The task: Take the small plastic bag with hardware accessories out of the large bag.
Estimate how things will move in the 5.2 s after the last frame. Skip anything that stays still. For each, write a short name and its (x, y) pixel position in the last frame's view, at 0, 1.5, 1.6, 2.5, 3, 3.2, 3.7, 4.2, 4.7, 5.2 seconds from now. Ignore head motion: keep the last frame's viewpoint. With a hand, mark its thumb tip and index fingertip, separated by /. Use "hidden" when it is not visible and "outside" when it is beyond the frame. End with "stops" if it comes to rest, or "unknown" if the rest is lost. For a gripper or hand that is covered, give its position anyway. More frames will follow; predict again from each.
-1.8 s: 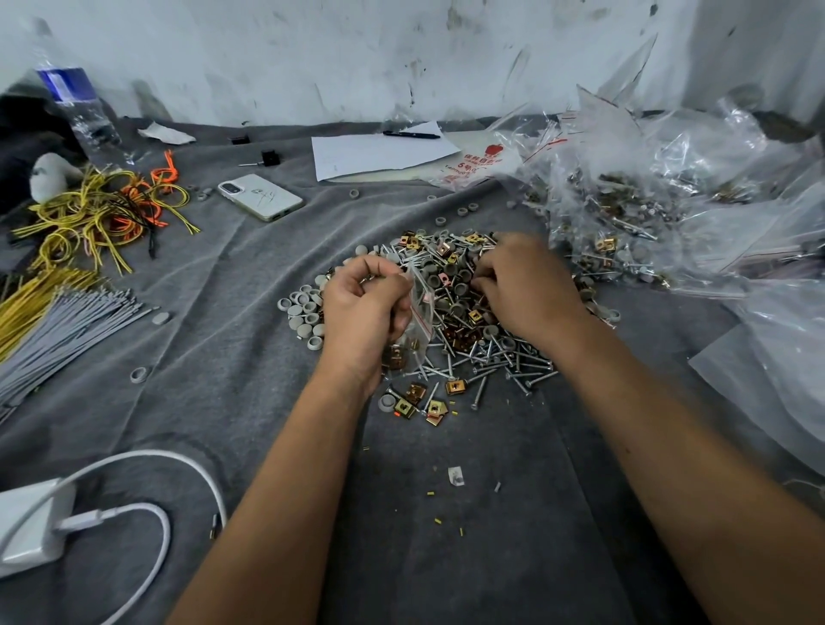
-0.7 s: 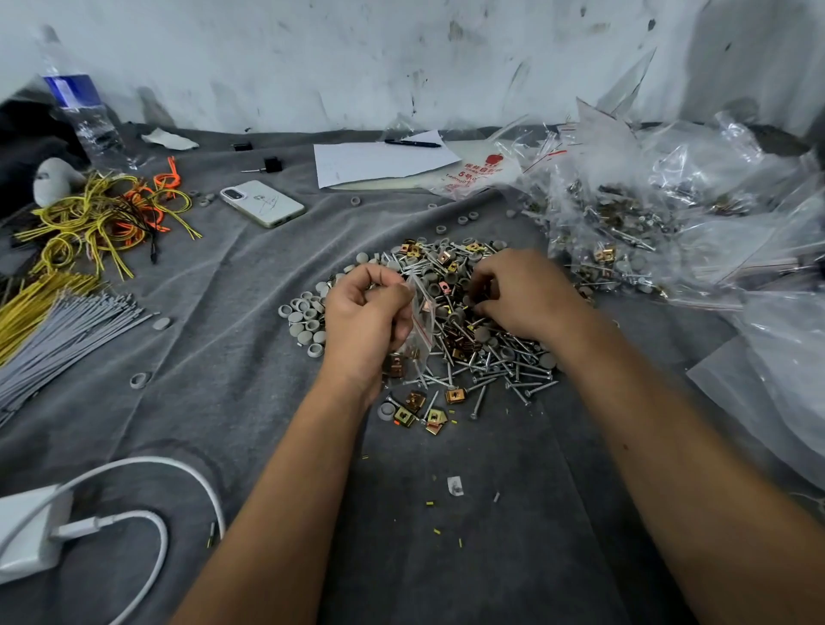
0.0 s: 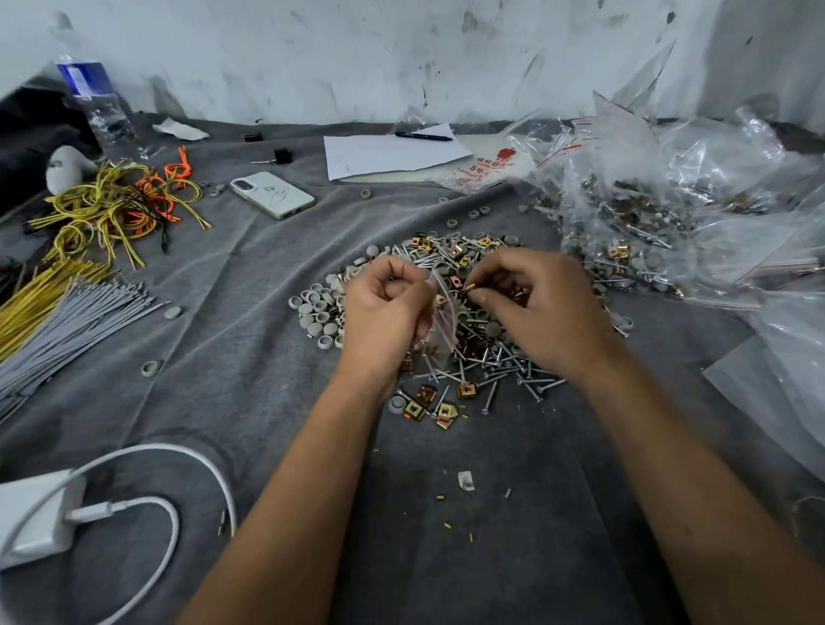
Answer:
small clear zip bag filled with hardware: (433, 330) (474, 271) (494, 280) (466, 352) (469, 359) (468, 360) (472, 372) (476, 352) stops
left hand: (428, 289)/(423, 286) (427, 252)/(476, 286) (471, 301)/(480, 301) (444, 283)/(448, 285) (452, 286)/(459, 297) (458, 292)/(463, 295) (469, 298)/(468, 302) (439, 287)/(439, 293) (452, 287)/(457, 294) (460, 291)/(466, 292)
right hand: (477, 293)/(470, 284) (526, 194)/(513, 178) (540, 208)/(536, 181) (482, 298)/(479, 325) (503, 274)/(495, 295) (491, 278)/(483, 298) (480, 288)/(476, 298) (506, 274)/(500, 284) (488, 286)/(490, 285) (488, 288)/(488, 288)

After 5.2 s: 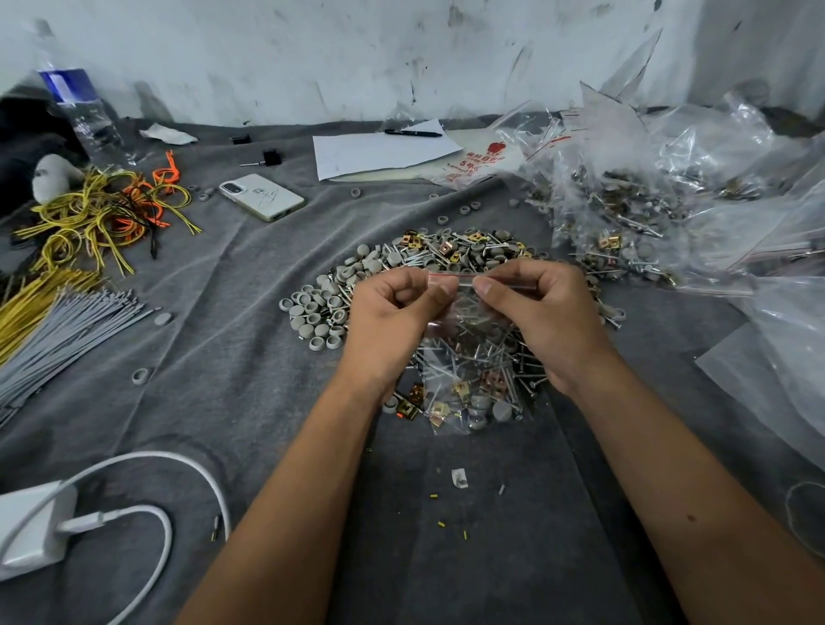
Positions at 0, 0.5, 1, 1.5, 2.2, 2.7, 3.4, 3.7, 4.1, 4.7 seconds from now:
small clear zip bag filled with hardware: (467, 353) (467, 355) (467, 357) (465, 357) (461, 353) (461, 375) (463, 375) (469, 361) (549, 293) (491, 314)
left hand: (449, 288)/(456, 289) (451, 291)/(457, 292) (454, 296)/(459, 292) (451, 289)/(456, 285) (450, 286)/(445, 279) (454, 298)/(449, 302) (449, 303)/(445, 308) (438, 302)/(438, 303) (356, 270)/(360, 273) (461, 299)/(459, 301)
right hand: (477, 283)/(477, 283) (476, 285)/(473, 287) (471, 289)/(468, 290) (473, 286)/(471, 290) (485, 277)/(481, 279) (469, 286)/(464, 293) (479, 282)/(478, 291) (500, 270)/(495, 278) (612, 226)/(599, 240) (484, 285)/(486, 283)

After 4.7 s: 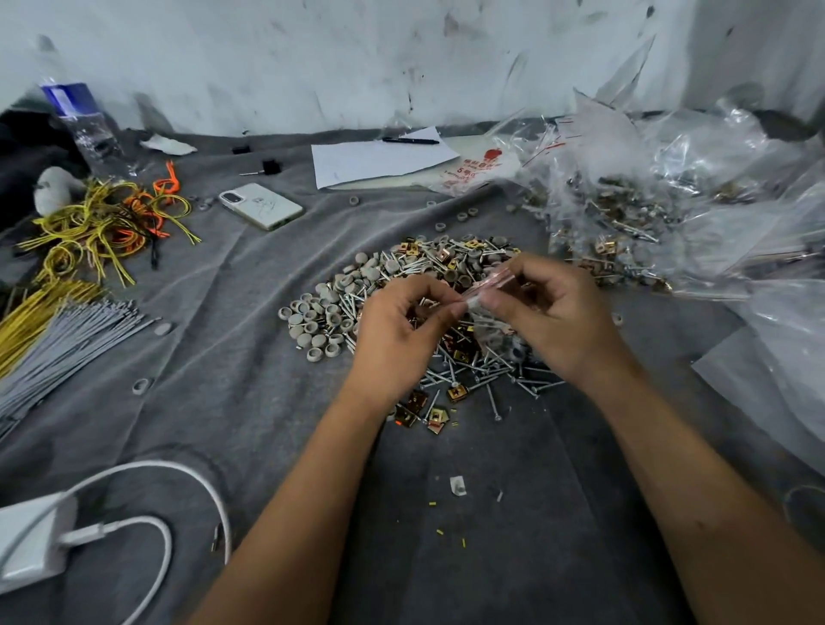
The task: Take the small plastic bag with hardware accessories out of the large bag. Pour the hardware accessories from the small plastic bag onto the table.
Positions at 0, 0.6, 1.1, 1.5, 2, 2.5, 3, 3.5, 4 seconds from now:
small clear zip bag filled with hardware: (487, 322) (510, 320) (498, 290) (601, 195) (617, 206) (630, 203) stops
small clear zip bag with red seal line: hidden hidden hidden hidden hidden hidden outside (784, 355) (655, 272)
left hand: (458, 307)/(456, 308) (460, 301)/(457, 307) (456, 253)/(451, 269) (574, 199)/(533, 183) (630, 250)/(632, 236) (812, 402)/(812, 373) (781, 324)/(794, 322) (764, 327)/(755, 323) (594, 222)/(586, 233)
right hand: (480, 292)/(483, 291) (511, 277)/(513, 265) (506, 290)/(507, 278) (639, 187)/(637, 185) (652, 210)/(686, 207) (789, 371)/(816, 353) outside (788, 328)/(800, 279) (727, 241)/(721, 252)

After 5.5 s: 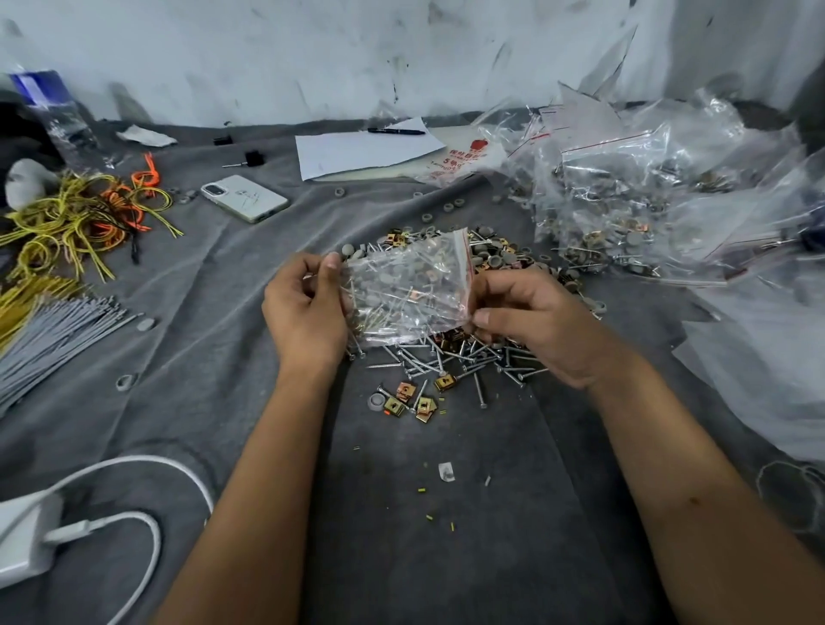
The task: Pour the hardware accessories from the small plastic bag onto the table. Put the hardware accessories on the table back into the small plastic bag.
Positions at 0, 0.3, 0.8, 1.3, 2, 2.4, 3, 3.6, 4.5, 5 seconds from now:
small clear zip bag with red seal line: (407, 289) (408, 291) (402, 291) (393, 282) (372, 261) (445, 230) (434, 227) (429, 213) (359, 227) (344, 247)
left hand: (329, 253)/(342, 271) (330, 253)/(344, 273) (321, 254)/(331, 275) (311, 251)/(325, 277) (395, 284)/(393, 300) (314, 266)/(318, 289) (394, 277)/(391, 299) (398, 266)/(391, 291) (364, 256)/(357, 270) (348, 272)/(348, 288)
right hand: (474, 322)/(463, 323) (443, 322)/(436, 317) (465, 287)/(460, 291) (441, 308)/(445, 302) (440, 309)/(420, 293) (418, 335)/(422, 326) (466, 219)/(461, 203) (461, 190)/(449, 188) (362, 239)/(342, 229) (372, 277)/(375, 273)

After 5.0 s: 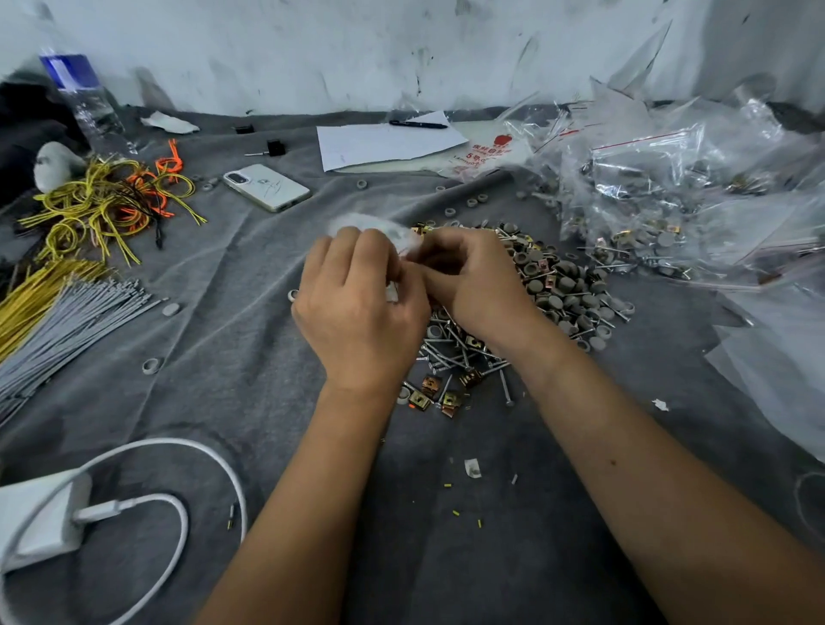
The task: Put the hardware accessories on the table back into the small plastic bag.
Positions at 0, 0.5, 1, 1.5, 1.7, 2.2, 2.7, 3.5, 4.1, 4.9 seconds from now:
small clear zip bag with red seal line: (376, 237) (346, 282) (363, 270) (378, 270) (387, 268) (433, 270) (425, 289) (437, 285) (439, 273) (434, 294)
left hand: (380, 263)/(380, 278) (401, 294)/(401, 292) (401, 290)/(409, 304) (424, 297)/(422, 304) (423, 295)/(431, 302) (429, 276)/(434, 286) (411, 286)/(418, 290) (436, 295)/(438, 300) (436, 286)/(442, 294) (425, 290)/(429, 295)
right hand: (400, 269)/(404, 265) (434, 292)/(443, 292) (434, 384)/(452, 366) (462, 278)/(455, 268) (464, 295)/(449, 282) (450, 298)/(443, 289) (433, 364)/(440, 348) (465, 284)/(464, 273) (450, 292)/(450, 278) (447, 321)/(452, 318)

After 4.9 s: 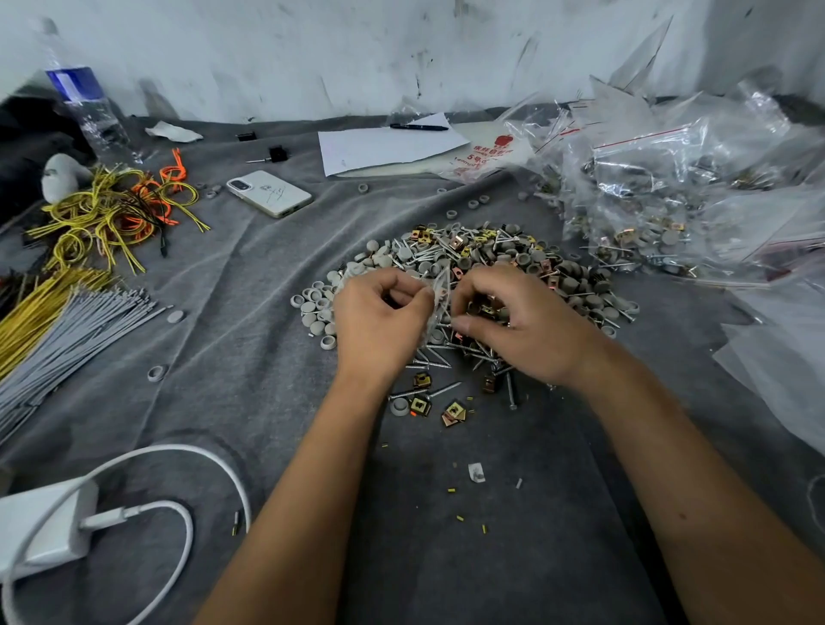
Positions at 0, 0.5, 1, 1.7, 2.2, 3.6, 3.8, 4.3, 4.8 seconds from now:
small clear zip bag with red seal line: (436, 296) (445, 291) (419, 282) (388, 280) (406, 288) (422, 292) (404, 284) (390, 282) (439, 294)
left hand: (427, 293)/(431, 298) (441, 292)/(443, 299) (410, 277)/(414, 283) (382, 269)/(385, 277) (398, 276)/(400, 282) (413, 279)/(417, 284) (393, 267)/(399, 273) (375, 266)/(381, 270) (431, 292)/(435, 299)
right hand: (449, 324)/(454, 320) (467, 295)/(466, 284) (441, 326)/(439, 317) (398, 395)/(403, 378) (441, 311)/(443, 311) (460, 282)/(456, 265) (447, 318)/(445, 304) (416, 366)/(422, 356) (462, 285)/(465, 279)

